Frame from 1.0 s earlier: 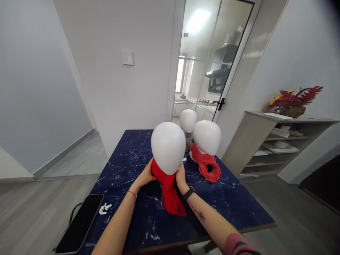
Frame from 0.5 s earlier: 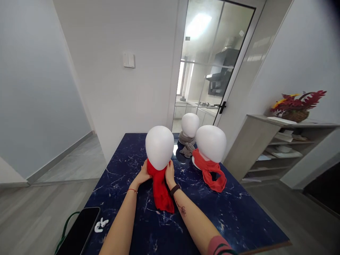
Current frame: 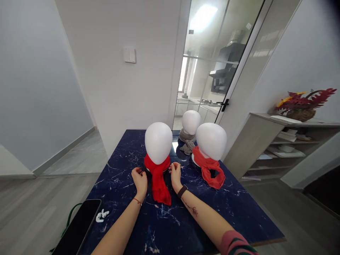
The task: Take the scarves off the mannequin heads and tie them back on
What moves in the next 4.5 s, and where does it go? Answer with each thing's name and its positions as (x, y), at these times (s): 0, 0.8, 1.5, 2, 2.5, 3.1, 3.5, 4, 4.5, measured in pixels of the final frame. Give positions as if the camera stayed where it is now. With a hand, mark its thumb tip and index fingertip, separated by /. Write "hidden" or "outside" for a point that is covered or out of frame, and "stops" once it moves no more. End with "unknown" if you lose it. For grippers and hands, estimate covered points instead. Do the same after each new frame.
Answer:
bright red scarf: (158, 178) (156, 173) (156, 167) (159, 166) (156, 165) (154, 164) (156, 165) (158, 166) (152, 165)
left hand: (145, 170)/(141, 165) (148, 168)/(147, 169) (137, 167)/(137, 160) (138, 165)/(138, 162) (144, 166)/(137, 159) (145, 167)/(142, 160) (144, 169)/(146, 166) (153, 171)/(148, 164) (153, 171)/(148, 164)
right hand: (172, 162)/(170, 163) (170, 163)/(168, 167) (178, 160)/(176, 162) (179, 159)/(178, 163) (173, 173)/(173, 177) (162, 177)/(165, 179) (166, 180)/(166, 182) (179, 168)/(182, 164) (157, 118)/(156, 119)

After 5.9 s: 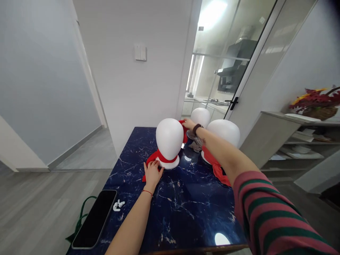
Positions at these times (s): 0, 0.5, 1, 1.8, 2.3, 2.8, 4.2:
white mannequin head: (169, 139) (169, 139) (169, 139) (171, 138) (170, 140) (170, 140) (149, 125)
bright red scarf: (161, 159) (140, 136) (201, 173) (190, 161) (185, 126) (143, 121) (182, 151)
left hand: (163, 168)/(161, 162) (162, 168)/(160, 163) (164, 167)/(160, 160) (172, 159)/(160, 147) (148, 161)/(150, 158) (142, 127)/(139, 120) (155, 144)/(147, 137)

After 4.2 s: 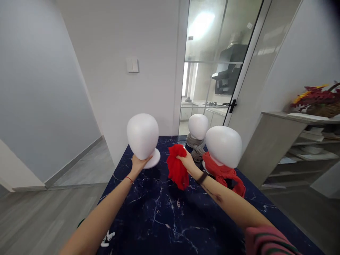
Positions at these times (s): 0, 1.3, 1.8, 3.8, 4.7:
white mannequin head: (143, 137) (135, 131) stops
white mannequin head: (224, 147) (224, 147) (224, 147) (178, 153) (168, 156)
bright red scarf: (177, 166) (161, 149) (158, 141) (151, 144) (151, 144)
coral scarf: (224, 174) (224, 174) (224, 174) (176, 194) (169, 196)
left hand: (151, 157)/(143, 150) (157, 159)/(156, 153) (167, 152)/(165, 145) (164, 179)/(160, 169) (157, 191)/(165, 188)
right hand: (177, 155)/(177, 148) (190, 200)/(186, 196) (190, 198)/(187, 197) (184, 176)/(185, 169) (173, 193)/(172, 190)

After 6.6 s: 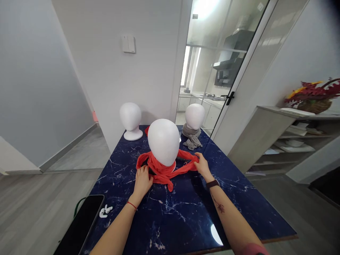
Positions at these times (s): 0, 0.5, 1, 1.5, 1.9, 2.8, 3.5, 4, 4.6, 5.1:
white mannequin head: (164, 142) (164, 142) (164, 142) (164, 142) (164, 143) (126, 135) (119, 135) stops
coral scarf: (164, 172) (158, 169) (158, 185) (185, 184) (187, 180) (170, 166) (158, 149) (148, 152) stops
right hand: (194, 161)/(194, 156) (167, 117)/(166, 115) (174, 154)/(170, 156) (190, 171)/(193, 161) (188, 177)/(184, 174) (163, 172)/(161, 160) (152, 153)/(152, 143) (179, 161)/(178, 152) (198, 141)/(200, 140) (195, 130)/(199, 132)

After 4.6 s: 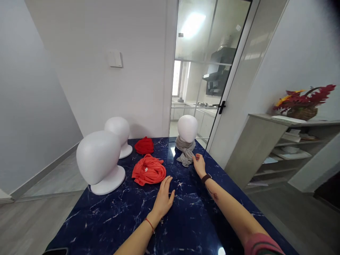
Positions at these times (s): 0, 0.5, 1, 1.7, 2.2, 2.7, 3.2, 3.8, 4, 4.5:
white mannequin head: (188, 129) (187, 129) (181, 139) (157, 181) (152, 184) stops
gray scarf: (185, 151) (185, 151) (181, 167) (167, 226) (164, 230) (159, 234) (158, 233) (155, 231) (150, 232) (144, 230)
left hand: (172, 190)/(173, 177) (173, 191)/(174, 178) (171, 188)/(171, 176) (149, 204)/(145, 190) (153, 229)/(149, 229) (148, 229)/(147, 231) (147, 228)/(148, 224) (140, 226)/(138, 226) (131, 226)/(128, 219) (113, 222)/(104, 218)
right hand: (193, 156)/(195, 155) (190, 143)/(194, 144) unknown

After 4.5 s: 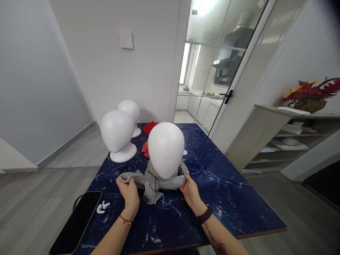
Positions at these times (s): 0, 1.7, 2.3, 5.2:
white mannequin head: (166, 149) (166, 149) (166, 149) (127, 163)
gray scarf: (156, 184) (159, 190) (196, 176) (179, 190)
left hand: (132, 178)/(125, 174) (152, 177)/(147, 164) (156, 179)/(148, 164) (130, 185)/(128, 177)
right hand: (183, 174)/(181, 172) (172, 144)/(170, 150) (191, 185)/(188, 176) (183, 185)/(174, 175)

